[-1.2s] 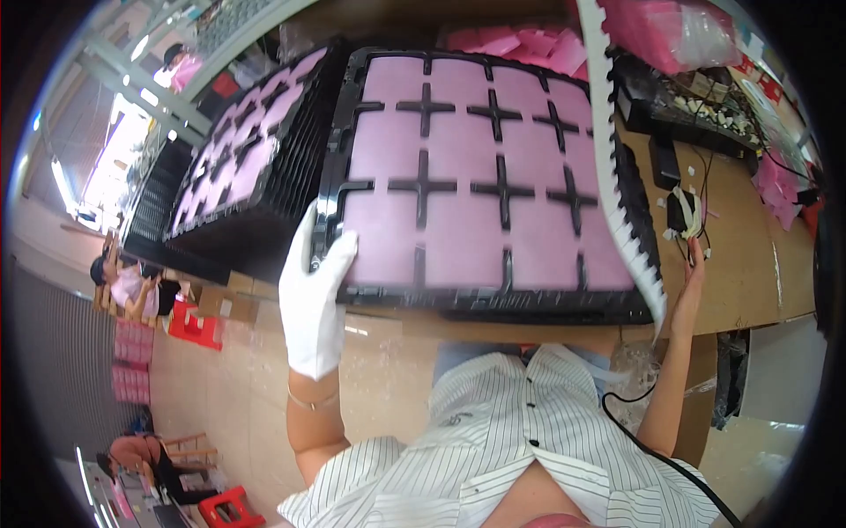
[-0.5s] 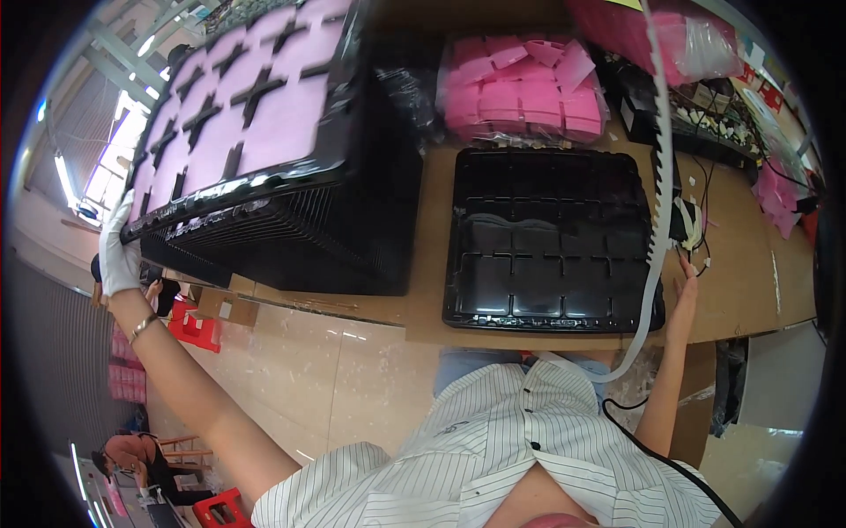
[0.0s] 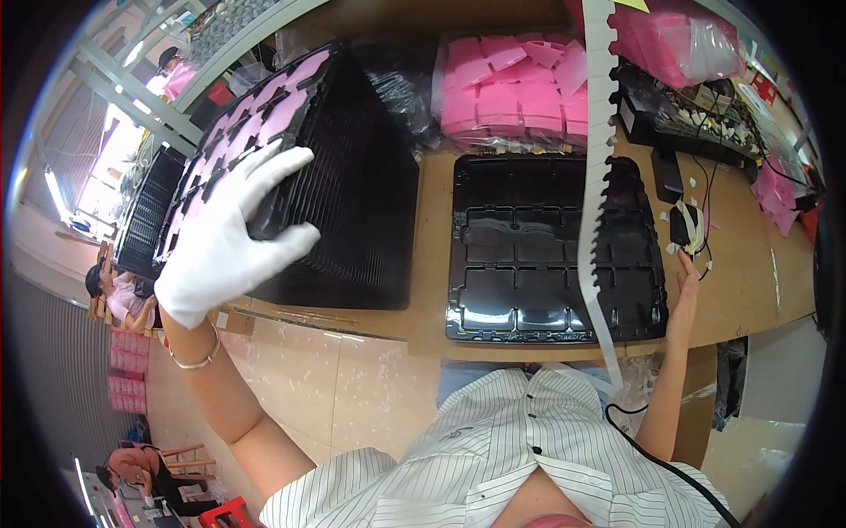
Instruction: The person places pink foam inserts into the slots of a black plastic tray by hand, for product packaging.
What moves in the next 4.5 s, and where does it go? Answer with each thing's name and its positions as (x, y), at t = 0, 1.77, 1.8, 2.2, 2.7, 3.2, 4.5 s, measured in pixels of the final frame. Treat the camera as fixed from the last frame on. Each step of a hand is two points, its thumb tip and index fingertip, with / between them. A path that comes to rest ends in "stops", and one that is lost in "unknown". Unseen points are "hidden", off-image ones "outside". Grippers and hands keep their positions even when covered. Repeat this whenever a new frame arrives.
long white strip of adhesive tabs: (596, 198) (426, 205) (428, 205) (453, 212) (445, 208) (476, 202) (449, 199)
left hand: (304, 236)/(302, 155) (438, 219)/(434, 220) (441, 219)/(437, 220) (449, 226)/(445, 226) (445, 225)/(440, 222) (468, 228)/(471, 217) (487, 218)/(481, 213)
right hand: (692, 272)/(680, 249) (493, 192)/(493, 190) (494, 182)/(495, 181) (494, 185)/(504, 182) (494, 185)/(499, 180) (522, 218)/(513, 223) (619, 184)/(624, 183)

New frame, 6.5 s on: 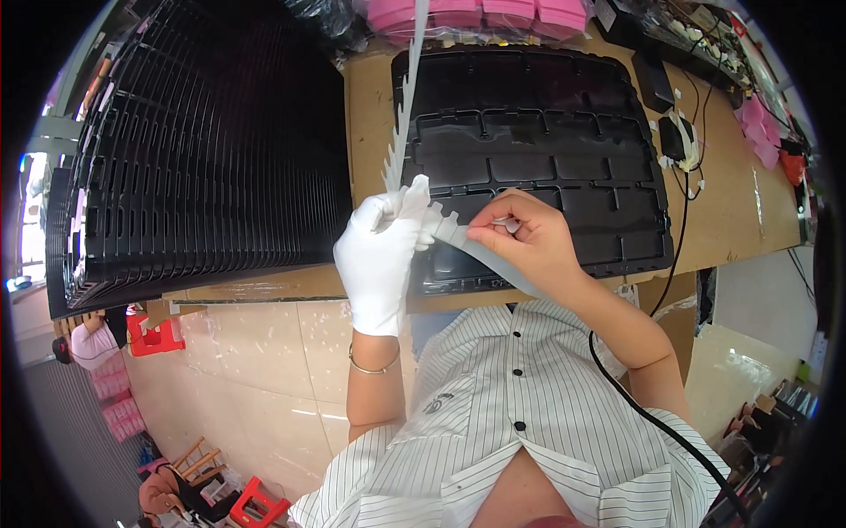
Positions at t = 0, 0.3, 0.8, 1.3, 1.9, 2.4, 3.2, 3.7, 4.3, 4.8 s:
long white strip of adhesive tabs: (395, 169) (392, 168) (379, 180) (352, 180) (372, 185) (404, 199) (489, 178) (449, 215) (556, 173) (638, 196)
left hand: (422, 186)/(418, 200) (421, 195)/(415, 201) (406, 200)/(402, 202) (391, 209)/(387, 211) (407, 190)/(410, 195) (429, 255)/(426, 239) (463, 199)/(462, 192) (427, 225)/(422, 209) (503, 187)/(499, 173) (514, 202)/(506, 193)
right hand: (476, 232)/(477, 221) (469, 240)/(472, 230) (468, 270)/(470, 266) (474, 220)/(479, 214) (473, 263)/(467, 255) (500, 263)/(482, 244) (516, 217)/(512, 194) (501, 251)/(475, 233) (540, 241)/(540, 234) (638, 210)/(644, 204)

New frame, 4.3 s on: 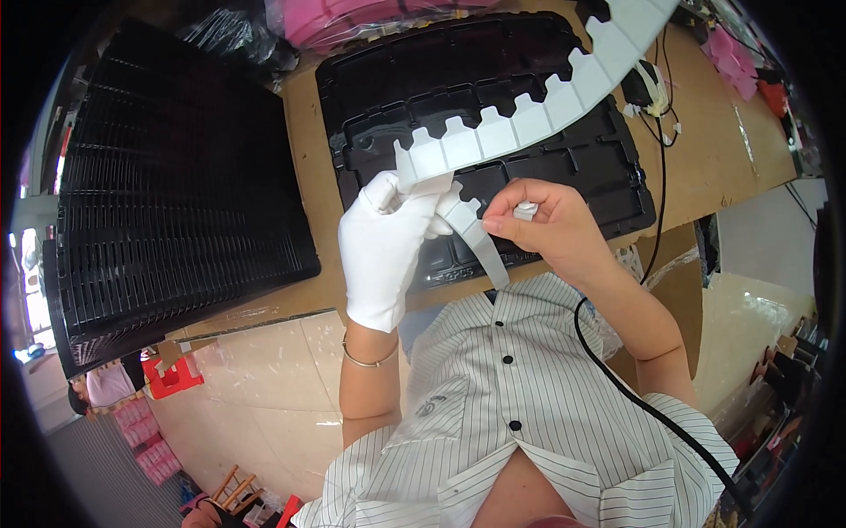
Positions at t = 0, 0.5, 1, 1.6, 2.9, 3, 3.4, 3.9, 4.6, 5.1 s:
pink foam insert sheet: hidden outside outside outside outside outside outside (475, 3) (591, 53) outside
long white strip of adhesive tabs: (436, 158) (527, 160) (573, 144) (445, 179) (569, 28) stops
left hand: (435, 178)/(433, 163) (454, 190)/(448, 182) (459, 193)/(447, 184) (483, 264)/(484, 255) (390, 180)/(387, 160) (389, 163)/(386, 142) (383, 42)/(373, 34) (378, 42)/(349, 21) (457, 9)/outside (384, 7)/outside
right hand: (492, 226)/(491, 217) (609, 170)/(615, 162) (606, 166)/(615, 165) (643, 292)/(646, 293) outside outside outside (567, 12)/(550, 2) outside unknown

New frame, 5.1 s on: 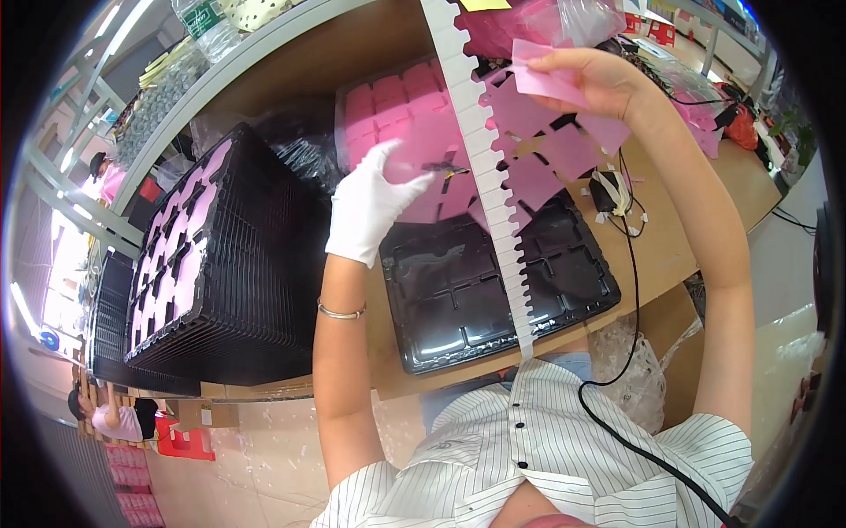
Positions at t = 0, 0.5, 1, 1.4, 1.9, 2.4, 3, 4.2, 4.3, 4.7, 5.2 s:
pink foam insert sheet: (509, 152) (442, 110) (450, 182) (489, 243) (488, 265) stops
left hand: (419, 168)/(398, 153) (341, 100)/(328, 99) (393, 269)/(406, 248) (411, 326)/(425, 305) (404, 347)/(422, 330) (415, 337)/(411, 333) (429, 228)/(427, 225) (408, 320)/(377, 305) (404, 322)/(373, 306) (397, 337)/(389, 321) (423, 333)/(422, 317)
right hand: (532, 62)/(517, 62) (501, 20)/(496, 24) (569, 171)/(568, 172) (586, 254)/(586, 241) (584, 277)/(589, 248) (599, 238)/(602, 231) (533, 188)/(534, 185) (588, 260)/(585, 250) (599, 261)/(598, 252) (606, 290)/(598, 279) (571, 240)/(554, 229)

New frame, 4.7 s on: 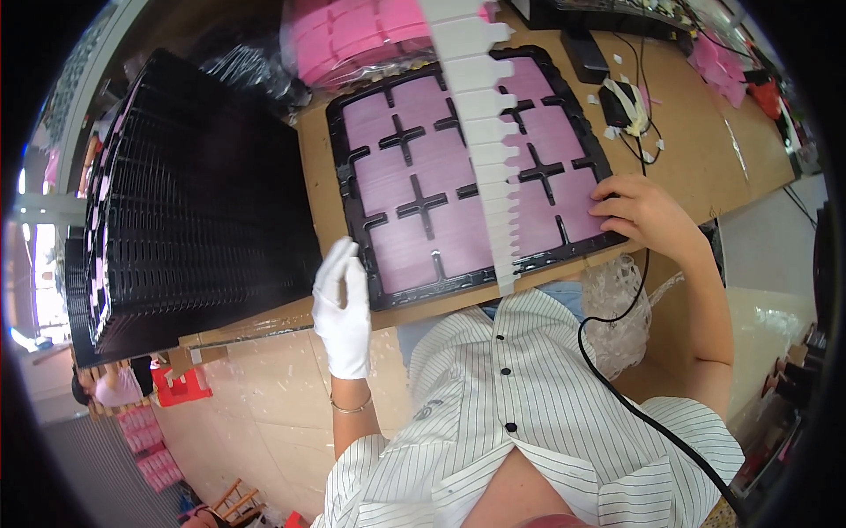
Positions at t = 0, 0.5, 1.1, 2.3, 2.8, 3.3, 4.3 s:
black plastic tray: (473, 174) (473, 174) (475, 175) (104, 204) (91, 213) stops
pink foam insert sheet: (465, 174) (465, 174) (464, 175) (105, 199) (98, 195) stops
long white strip of adhesive tabs: (489, 158) (489, 158) (489, 158) (489, 158) (489, 158) (489, 158) (292, 233)
left hand: (358, 266)/(348, 247) (388, 261)/(385, 242) (386, 266)/(385, 249) (75, 344)/(71, 332) (139, 241)/(113, 196) (137, 241)/(115, 206) (338, 218)/(337, 211)
right hand: (609, 222)/(601, 207) (571, 154)/(552, 138) (615, 177)/(584, 170) (666, 190)/(655, 162) (647, 177)/(642, 154) (653, 198)/(632, 178) (426, 248)/(423, 234)

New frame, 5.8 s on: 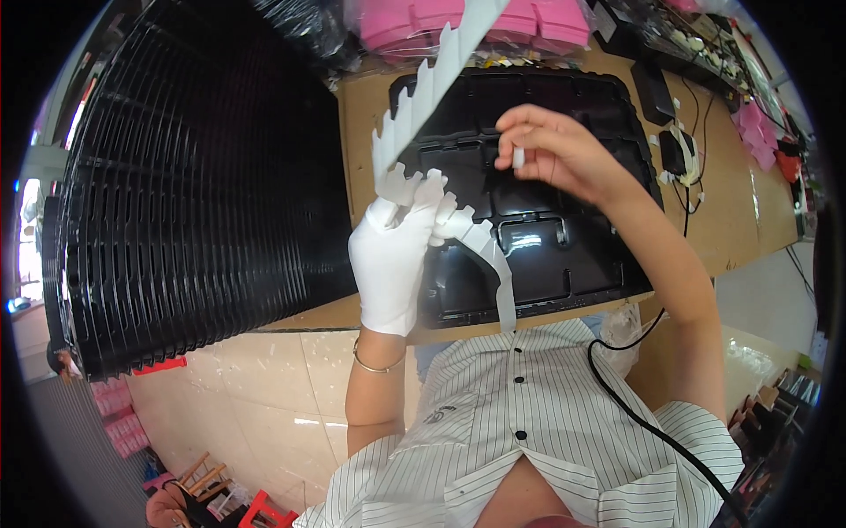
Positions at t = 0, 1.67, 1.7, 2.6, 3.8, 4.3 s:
long white strip of adhesive tabs: (390, 165) (472, 166) (471, 167) (418, 256) (393, 256) (437, 238)
left hand: (434, 183)/(431, 179) (467, 186)/(459, 177) (466, 187)/(458, 178) (446, 251)/(436, 235) (408, 251)/(402, 237) (471, 252)/(467, 240)
right hand: (518, 133)/(506, 133) (601, 111)/(606, 111) (604, 114)/(609, 115) (478, 273)/(481, 259) (475, 257)/(483, 252) (529, 245)/(519, 257)

